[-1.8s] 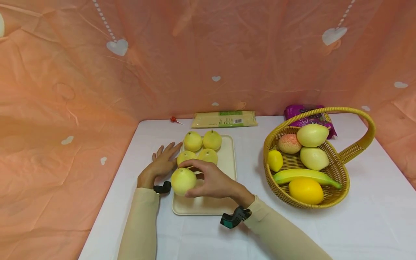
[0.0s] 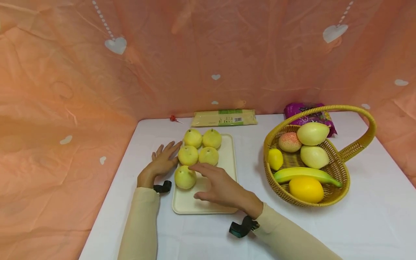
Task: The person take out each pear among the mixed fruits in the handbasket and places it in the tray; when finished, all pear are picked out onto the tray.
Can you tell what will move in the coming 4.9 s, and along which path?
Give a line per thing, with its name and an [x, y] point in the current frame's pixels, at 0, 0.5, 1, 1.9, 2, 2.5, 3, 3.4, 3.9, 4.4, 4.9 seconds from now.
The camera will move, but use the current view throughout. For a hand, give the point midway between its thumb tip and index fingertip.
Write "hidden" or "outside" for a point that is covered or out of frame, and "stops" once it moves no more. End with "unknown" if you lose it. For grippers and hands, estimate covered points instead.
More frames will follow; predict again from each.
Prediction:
pale yellow pear: [313, 134] [313, 134] [313, 134] [313, 134] [313, 134] [310, 135] [315, 136] [306, 151] [259, 171] [222, 176] [207, 183]
right hand: [189, 182] [260, 170] [310, 146] [317, 130] [316, 130] [312, 133] [314, 133] [307, 150] [257, 171] [219, 177] [203, 183]

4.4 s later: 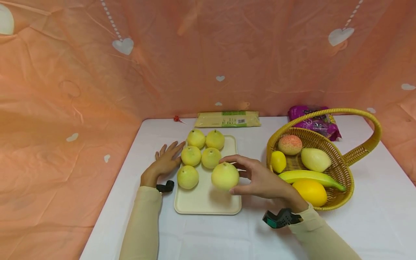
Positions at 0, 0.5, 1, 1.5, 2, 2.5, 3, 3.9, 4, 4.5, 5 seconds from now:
pale yellow pear: [225, 176] [209, 183] [211, 181] [210, 177] stops
right hand: [222, 177] [205, 183] [208, 181] [209, 178] [221, 183] [278, 174] [315, 161] [307, 155] [306, 156] [305, 158] [310, 155]

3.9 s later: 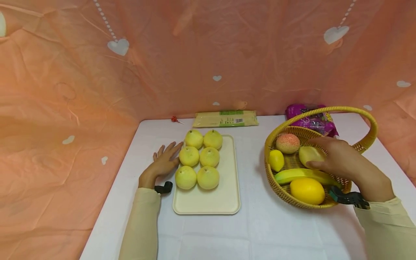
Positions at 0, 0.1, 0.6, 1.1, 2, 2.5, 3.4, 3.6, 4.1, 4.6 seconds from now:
pale yellow pear: [313, 157] [313, 157] [311, 156] [316, 153] [254, 173] [213, 194] [194, 205] [195, 204] [197, 202] hidden
right hand: [304, 153] [303, 155] [303, 156] [307, 153] [247, 174] [206, 198] [186, 208] [186, 207] [189, 203] unknown

